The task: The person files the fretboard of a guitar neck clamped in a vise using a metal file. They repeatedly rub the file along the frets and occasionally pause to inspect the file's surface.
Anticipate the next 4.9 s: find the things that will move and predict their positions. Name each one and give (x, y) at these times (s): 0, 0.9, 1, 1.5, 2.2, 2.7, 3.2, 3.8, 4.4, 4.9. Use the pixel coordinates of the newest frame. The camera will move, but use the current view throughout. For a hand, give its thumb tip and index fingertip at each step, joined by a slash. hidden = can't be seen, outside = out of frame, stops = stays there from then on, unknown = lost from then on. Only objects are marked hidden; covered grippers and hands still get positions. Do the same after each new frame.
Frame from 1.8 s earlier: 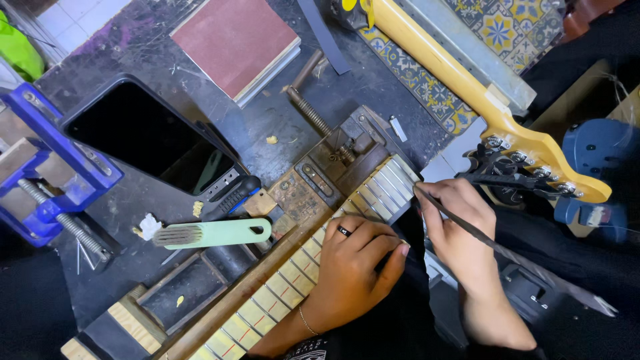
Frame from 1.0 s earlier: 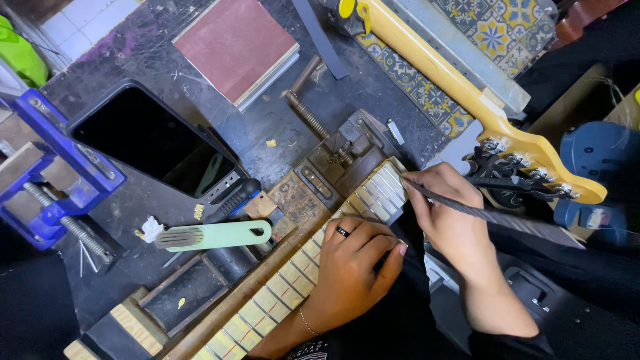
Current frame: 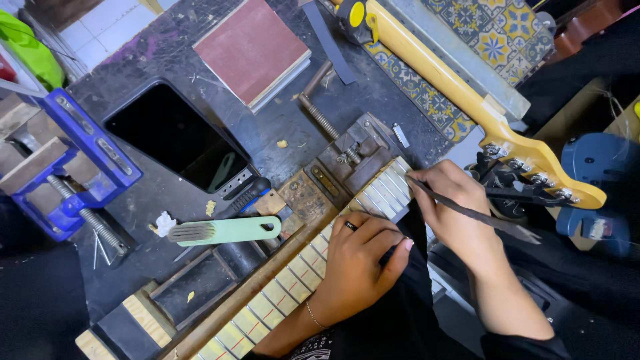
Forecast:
long flat metal file: (472, 214) (450, 193) (460, 179) (462, 186) (432, 201) (435, 188) (429, 191) (427, 157) (462, 188) (490, 128)
right hand: (416, 184)/(410, 176) (403, 171)/(397, 166) (402, 173)/(401, 165) (406, 171)/(401, 169) (402, 174)/(399, 168) (403, 171)/(398, 169) (403, 173)/(399, 167) (400, 166)/(399, 168) (408, 172)/(403, 171) (404, 169)/(406, 170)

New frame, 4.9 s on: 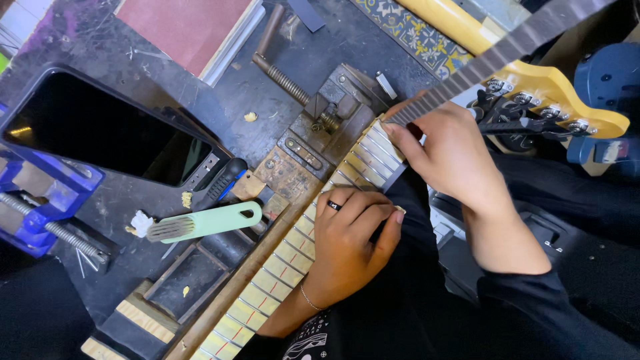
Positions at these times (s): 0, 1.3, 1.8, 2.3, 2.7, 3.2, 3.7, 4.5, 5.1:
long flat metal file: (490, 61) (517, 169) (515, 179) (517, 170) (514, 165) (517, 147) (527, 148) (518, 131) (510, 121)
right hand: (390, 128)/(392, 127) (419, 151)/(417, 146) (416, 150)/(421, 142) (417, 151)/(418, 145) (416, 150)/(418, 145) (416, 147)/(420, 149) (437, 144)/(439, 145) (420, 150)/(427, 152) (410, 146)/(418, 150)

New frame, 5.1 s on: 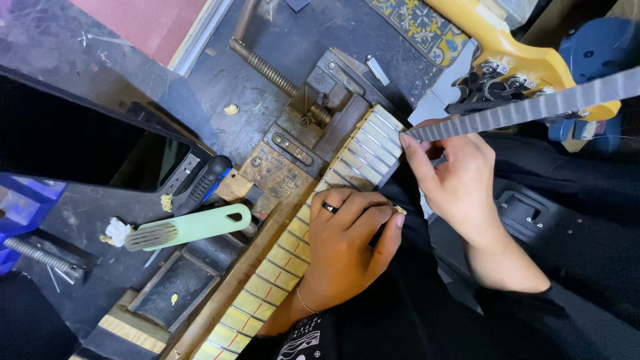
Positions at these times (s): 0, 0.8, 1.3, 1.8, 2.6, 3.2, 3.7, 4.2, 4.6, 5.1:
long flat metal file: (515, 113) (507, 66) (517, 104) (523, 107) (511, 82) (489, 49) (460, 35) (492, 46) (510, 62) (478, 41)
right hand: (408, 140)/(416, 144) (399, 128)/(425, 145) (412, 143)/(424, 146) (409, 140)/(420, 152) (398, 130)/(414, 141) (388, 119)/(420, 141) (376, 110)/(411, 129) (388, 121)/(416, 138) (397, 128)/(427, 146) (382, 112)/(413, 130)

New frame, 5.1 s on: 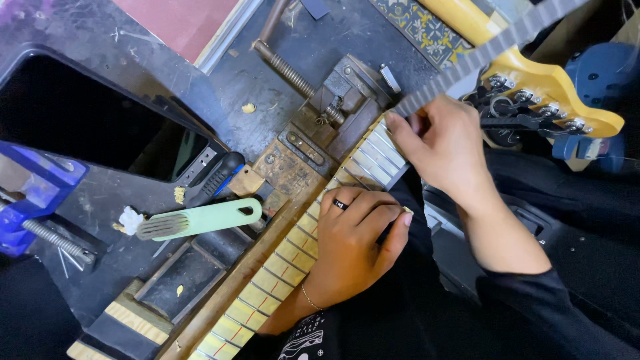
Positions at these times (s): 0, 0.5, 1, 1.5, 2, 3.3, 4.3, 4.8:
long flat metal file: (488, 51) (485, 57) (520, 80) (533, 99) (523, 72) (523, 169) (456, 65) (511, 164)
right hand: (393, 115)/(422, 133) (393, 114)/(430, 138) (411, 135)/(439, 156) (419, 141)/(450, 166) (404, 131)/(431, 149) (420, 144)/(417, 136) (394, 120)/(420, 139) (413, 136)/(416, 141)

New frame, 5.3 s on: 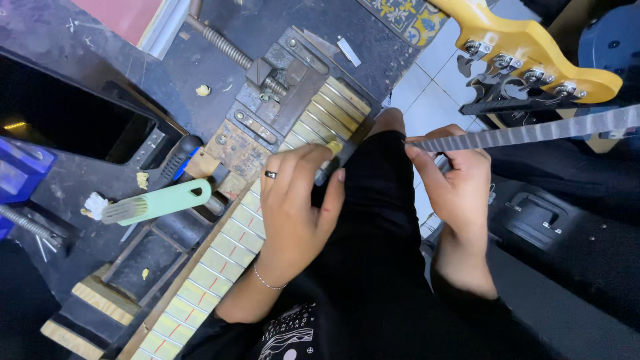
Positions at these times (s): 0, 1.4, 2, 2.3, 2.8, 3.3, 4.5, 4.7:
long flat metal file: (520, 134) (539, 202) (500, 161) (493, 159) (475, 162) (455, 147) (474, 142) (481, 142)
left hand: (343, 170)/(334, 154) (410, 184)/(397, 161) (361, 182)/(341, 150) (353, 182)/(331, 147) (359, 185)/(335, 155) (358, 192)/(332, 149) (359, 172)/(333, 140) (363, 168)/(348, 159)
right hand: (410, 143)/(411, 144) (402, 178)/(409, 173) (391, 156)/(380, 153) (374, 161)/(376, 155) (371, 165)/(378, 155) (370, 184)/(371, 164) (381, 159)/(375, 153) (372, 160)/(376, 151)

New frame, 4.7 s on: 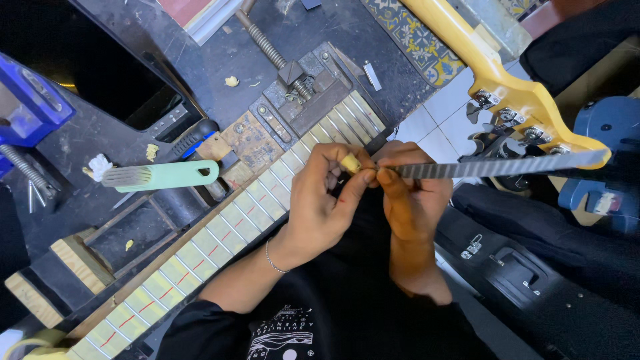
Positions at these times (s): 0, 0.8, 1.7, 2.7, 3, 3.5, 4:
long flat metal file: (485, 168) (484, 163) (478, 205) (481, 205) (484, 201) (481, 195) (480, 192)
left hand: (371, 172)/(359, 161) (379, 184)/(364, 160) (375, 184)/(353, 173) (371, 183)/(348, 159) (371, 186)/(351, 160) (377, 190)/(360, 167) (371, 184)/(351, 161)
right hand: (381, 169)/(384, 163) (396, 183)/(397, 177) (381, 175)/(376, 168) (377, 180)/(382, 170) (384, 176)/(384, 171) (384, 182)/(383, 176) (380, 174)/(382, 170)

